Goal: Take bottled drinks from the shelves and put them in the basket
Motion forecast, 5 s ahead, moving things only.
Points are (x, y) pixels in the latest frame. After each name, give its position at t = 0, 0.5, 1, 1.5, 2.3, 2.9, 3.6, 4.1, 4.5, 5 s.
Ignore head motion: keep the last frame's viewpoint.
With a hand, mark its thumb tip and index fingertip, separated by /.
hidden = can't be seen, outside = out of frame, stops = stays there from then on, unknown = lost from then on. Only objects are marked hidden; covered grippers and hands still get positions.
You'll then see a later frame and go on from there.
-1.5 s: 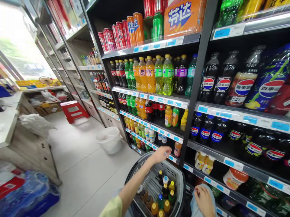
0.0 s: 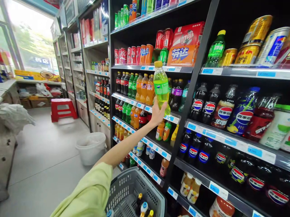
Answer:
green Fanta bottle with yellow cap: (161, 89) (156, 182) (148, 194) (150, 195) (146, 204) (150, 203) outside outside outside outside
left hand: (166, 101)/(162, 94) (153, 199)/(165, 188) outside/(159, 207) (147, 201)/(158, 187) outside/(157, 199) (151, 200)/(156, 186) outside outside outside (112, 216)/outside

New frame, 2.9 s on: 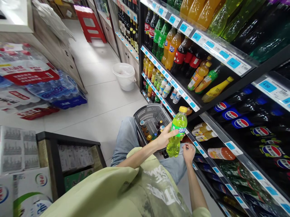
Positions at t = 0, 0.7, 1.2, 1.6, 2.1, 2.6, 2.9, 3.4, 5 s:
green Fanta bottle with yellow cap: (177, 132) (170, 147) (153, 154) (149, 153) (144, 133) (151, 125) (152, 121) (152, 119) (156, 120)
left hand: (179, 131)/(181, 123) (171, 158)/(169, 142) (158, 157)/(157, 152) (153, 149)/(149, 151) (146, 126)/(141, 127) (153, 124)/(153, 122) (152, 122)/(153, 120) (153, 120)/(153, 118) (153, 136)/(154, 137)

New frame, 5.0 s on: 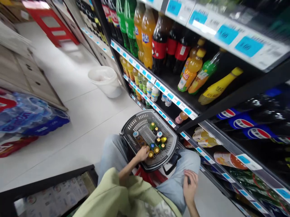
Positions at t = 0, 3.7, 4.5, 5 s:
green Fanta bottle with yellow cap: hidden (160, 184) (155, 180) (161, 176)
left hand: (149, 151)/(151, 152) (153, 193)/(165, 160) (158, 202)/(168, 168) (156, 181)/(165, 158)
right hand: (186, 175)/(183, 175) (184, 158)/(181, 159) (188, 162)/(186, 165) (188, 162)/(186, 165)

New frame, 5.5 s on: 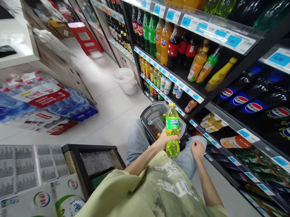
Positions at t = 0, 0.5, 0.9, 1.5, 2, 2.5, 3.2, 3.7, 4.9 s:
green Fanta bottle with yellow cap: (172, 130) (177, 131) (176, 131) (176, 128) (167, 135) (165, 138) (162, 143) (163, 147) (156, 130)
left hand: (179, 138)/(178, 130) (174, 130)/(179, 121) (173, 127)/(178, 120) (176, 133)/(175, 120) (165, 131)/(175, 128) unknown

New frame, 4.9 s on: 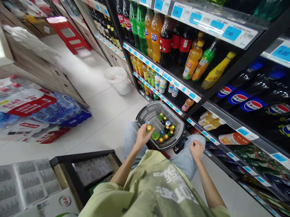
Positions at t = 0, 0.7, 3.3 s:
green Fanta bottle with yellow cap: (153, 133) (153, 117) (160, 119)
left hand: (153, 128)/(151, 129) (155, 118)/(155, 116) (164, 124)/(166, 123)
right hand: (193, 142)/(192, 145) (194, 144)/(193, 147) (185, 140)/(184, 141)

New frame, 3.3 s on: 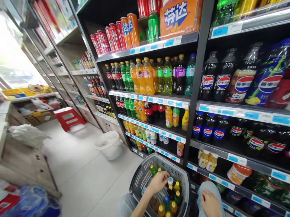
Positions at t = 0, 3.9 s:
right hand: (200, 198)/(200, 200) (211, 195)/(211, 199)

